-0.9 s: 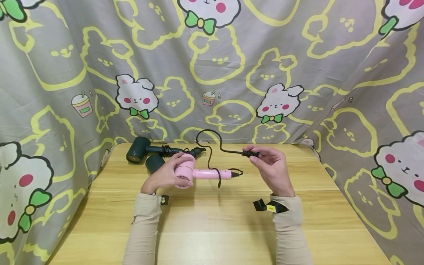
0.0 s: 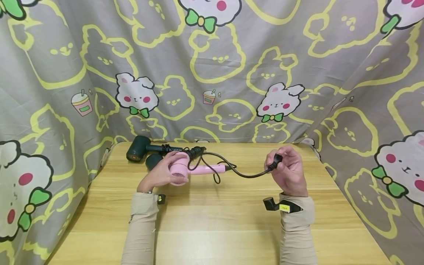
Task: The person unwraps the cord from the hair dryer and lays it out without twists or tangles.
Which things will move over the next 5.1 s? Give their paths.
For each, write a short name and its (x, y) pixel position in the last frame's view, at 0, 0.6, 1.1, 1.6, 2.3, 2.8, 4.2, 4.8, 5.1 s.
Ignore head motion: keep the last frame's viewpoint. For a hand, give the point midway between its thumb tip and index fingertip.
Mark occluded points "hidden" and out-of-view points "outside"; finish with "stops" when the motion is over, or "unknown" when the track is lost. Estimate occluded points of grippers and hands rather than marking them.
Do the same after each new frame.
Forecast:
right hand: (278, 159) (263, 161) (248, 164) (243, 167) (237, 172) (237, 169) (325, 126) (330, 120) (321, 126)

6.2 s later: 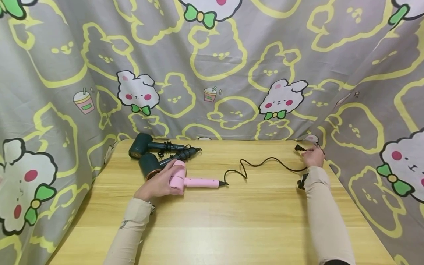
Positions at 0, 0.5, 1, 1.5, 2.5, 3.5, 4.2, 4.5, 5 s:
dark green hair dryer with copper ring and black cord: (160, 162) (160, 162) (160, 162) (160, 162) (160, 162) (160, 162) (152, 167) (147, 165) (140, 160)
left hand: (183, 181) (180, 184) (180, 184) (177, 181) (129, 153) (133, 160) (135, 158) (131, 155) (128, 147)
right hand: (307, 153) (298, 157) (298, 156) (301, 153) (233, 127) (200, 143) (195, 146) (190, 145) (189, 140)

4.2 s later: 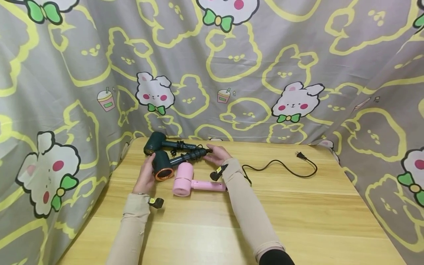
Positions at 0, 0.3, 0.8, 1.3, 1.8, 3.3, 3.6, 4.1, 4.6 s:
dark green hair dryer with copper ring and black cord: (173, 162) (169, 160) (167, 153) (178, 151) (194, 153) (211, 159) (209, 161) (208, 163) (209, 165)
left hand: (150, 155) (146, 152) (144, 144) (157, 141) (175, 141) (204, 156) (205, 160) (204, 164) (203, 165)
right hand: (207, 146) (202, 145) (202, 140) (214, 141) (230, 147) (248, 158) (247, 160) (245, 162) (250, 161)

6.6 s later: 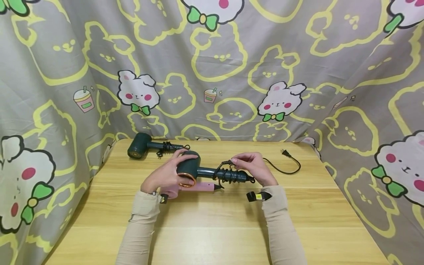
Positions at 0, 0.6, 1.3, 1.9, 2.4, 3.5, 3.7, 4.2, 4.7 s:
dark green hair dryer with copper ring and black cord: (200, 172) (199, 168) (196, 165) (193, 163) (193, 163) (196, 167) stops
left hand: (196, 171) (194, 168) (190, 165) stops
right hand: (232, 160) (231, 165) (230, 175) (228, 183) (228, 182) (241, 162) (242, 158) (244, 153) (239, 157)

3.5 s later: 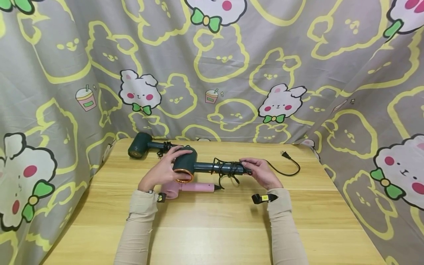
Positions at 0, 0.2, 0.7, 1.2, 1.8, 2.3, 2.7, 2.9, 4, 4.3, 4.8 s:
right hand: (241, 162) (243, 159) (245, 154) (240, 157) (236, 169) (235, 181) (237, 183) (236, 184) (243, 166) (243, 160) (247, 150)

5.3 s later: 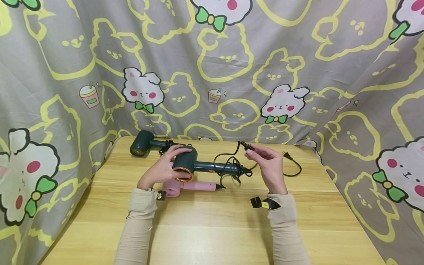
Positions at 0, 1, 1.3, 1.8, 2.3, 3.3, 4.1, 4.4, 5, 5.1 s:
dark green hair dryer with copper ring and black cord: (197, 166) (193, 163) (192, 161) (188, 159) (187, 159) (191, 161) (194, 164) stops
left hand: (190, 164) (186, 162) (184, 161) (181, 159) (179, 158) (183, 160) (187, 162) stops
right hand: (249, 149) (241, 163) (240, 176) (244, 183) (247, 185) (249, 163) (250, 150) (247, 144) (241, 139) (240, 141)

